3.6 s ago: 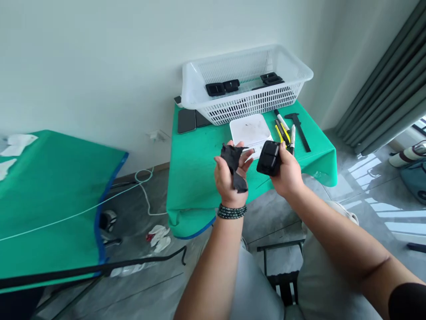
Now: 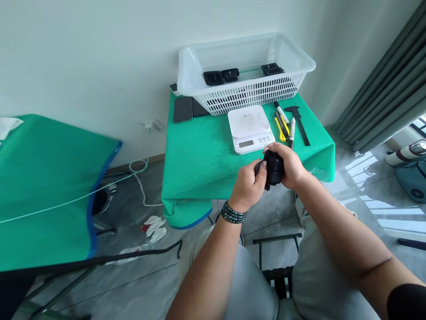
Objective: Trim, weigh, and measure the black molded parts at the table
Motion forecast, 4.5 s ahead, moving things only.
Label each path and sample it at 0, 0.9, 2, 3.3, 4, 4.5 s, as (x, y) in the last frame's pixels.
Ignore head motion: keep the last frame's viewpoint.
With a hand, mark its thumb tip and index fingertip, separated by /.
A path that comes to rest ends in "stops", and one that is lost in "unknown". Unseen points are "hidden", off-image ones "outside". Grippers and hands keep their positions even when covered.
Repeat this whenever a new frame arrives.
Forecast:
black molded plastic part: (274, 167) (263, 189) (262, 156) (264, 166) (272, 165) (265, 177)
small black cloth scrap: (260, 171) (244, 161) (242, 158) (252, 159) (254, 155) (254, 155)
left hand: (269, 160)/(263, 177) (255, 152)/(250, 169) (246, 148)/(256, 154) (256, 155)/(264, 167) (261, 157)/(270, 156) (258, 155)/(263, 161)
right hand: (269, 146)/(268, 150) (248, 152)/(243, 167) (269, 139)/(271, 146) (262, 138)/(267, 148) (270, 138)/(276, 146) (261, 149)/(262, 156)

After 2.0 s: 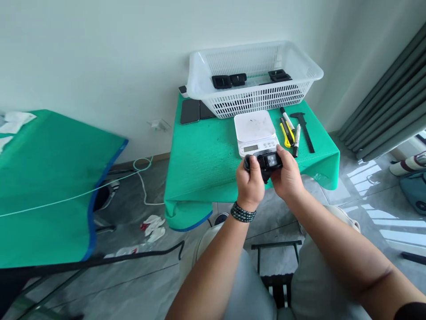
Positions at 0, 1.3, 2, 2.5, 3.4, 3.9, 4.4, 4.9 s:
black molded plastic part: (268, 163) (269, 173) (277, 171) (270, 184) (277, 181) (287, 162) (267, 181) (257, 160)
small black cloth scrap: (248, 164) (258, 165) (260, 161) (260, 161) (257, 162) (270, 173) (248, 161) (228, 159)
left hand: (253, 154)/(261, 160) (263, 162)/(269, 173) (267, 164)/(276, 162) (264, 162)/(268, 167) (264, 160)/(270, 165) (274, 172)/(276, 184) (257, 160)/(259, 167) (238, 150)/(244, 163)
right hand: (276, 146)/(277, 152) (269, 145)/(273, 155) (277, 145)/(282, 153) (267, 156)/(268, 163) (267, 151)/(274, 158) (282, 137)/(286, 147) (258, 148)/(263, 160) (274, 144)/(257, 146)

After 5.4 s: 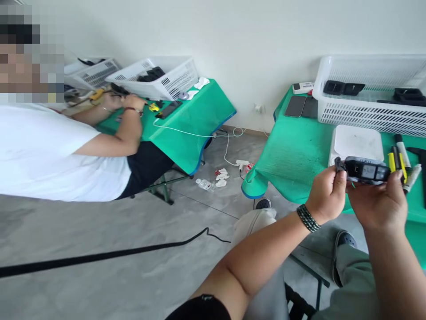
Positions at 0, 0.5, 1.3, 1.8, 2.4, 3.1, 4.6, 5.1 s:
black molded plastic part: (365, 172) (351, 166) (337, 159) (338, 188) (334, 163) (353, 177) (330, 192) (329, 198)
small black cloth scrap: (339, 165) (328, 157) (325, 153) (335, 152) (306, 154) (337, 171) (323, 165) (326, 179)
left hand: (346, 170)/(349, 178) (334, 163)/(333, 169) (329, 155)/(325, 166) (345, 158)/(335, 170) (315, 152)/(315, 166) (345, 172)/(334, 186) (331, 163)/(316, 182) (332, 175)/(319, 189)
right hand: (397, 166)/(373, 156) (372, 155)/(359, 154) (342, 142)/(340, 148) (336, 161)/(334, 164) (384, 155)/(348, 158) (365, 165)/(362, 172) (324, 180)/(323, 179) (318, 199)/(321, 191)

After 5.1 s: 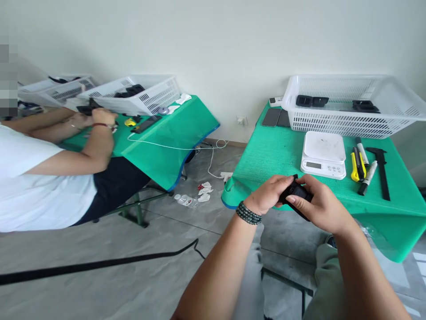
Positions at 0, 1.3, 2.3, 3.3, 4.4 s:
black molded plastic part: (297, 196) (309, 185) (313, 175) (321, 178) (316, 186)
small black cloth scrap: (294, 179) (298, 176) (305, 163) (331, 191) (311, 188)
left hand: (297, 173)/(290, 190) (301, 178)/(295, 193) (307, 169)/(311, 174) (321, 193)/(325, 194) (312, 190)/(319, 186)
right hand: (284, 196)/(291, 191) (305, 175)/(311, 175) (320, 160)/(312, 165) (331, 159)/(320, 162) (317, 171)/(313, 174)

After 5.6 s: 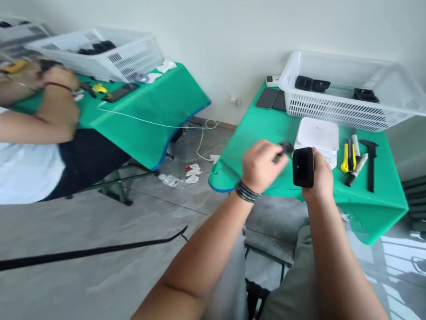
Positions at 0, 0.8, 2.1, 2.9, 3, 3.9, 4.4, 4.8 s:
black molded plastic part: (303, 167) (304, 177) (284, 150) (282, 152) (283, 153) (280, 153) (287, 169) (295, 162)
small black cloth scrap: (284, 150) (267, 137) stops
white pen-shaped tool with black cap: (357, 169) (357, 169) (362, 160) (359, 168) (363, 170) (350, 177) (344, 188) (376, 186)
left hand: (277, 149)/(277, 152) (300, 168)/(302, 144) (268, 137)/(280, 141) (265, 140)/(277, 143) (266, 141)/(277, 145) (266, 136)/(272, 142) (266, 144)/(273, 142) (271, 139)/(284, 144)
right hand: (316, 148)/(310, 157) (323, 161)/(303, 149) (356, 167)/(361, 157) (355, 157)/(349, 159) (358, 159)/(340, 159) (329, 169)/(325, 172) (318, 174)/(310, 175) (359, 164)/(349, 157)

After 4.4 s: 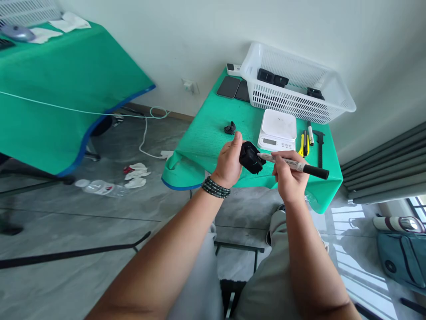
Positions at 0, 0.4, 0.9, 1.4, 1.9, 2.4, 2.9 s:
black molded plastic part: (252, 157) (258, 150) (255, 141) (248, 137) (264, 152) stops
white pen-shaped tool with black cap: (296, 165) (318, 163) (284, 171) (295, 171) (300, 173) (313, 171) (318, 160)
left hand: (229, 133)/(236, 132) (234, 128)/(247, 133) (235, 131)/(249, 129) (234, 126)/(246, 126) (269, 157)/(270, 151) (267, 158)/(271, 158) (268, 157)/(271, 158)
right hand: (276, 156)/(270, 158) (307, 147)/(301, 142) (268, 160)/(261, 159) (277, 161)/(270, 162) (286, 159)/(277, 158) (294, 156)/(287, 161) (299, 150)/(296, 155)

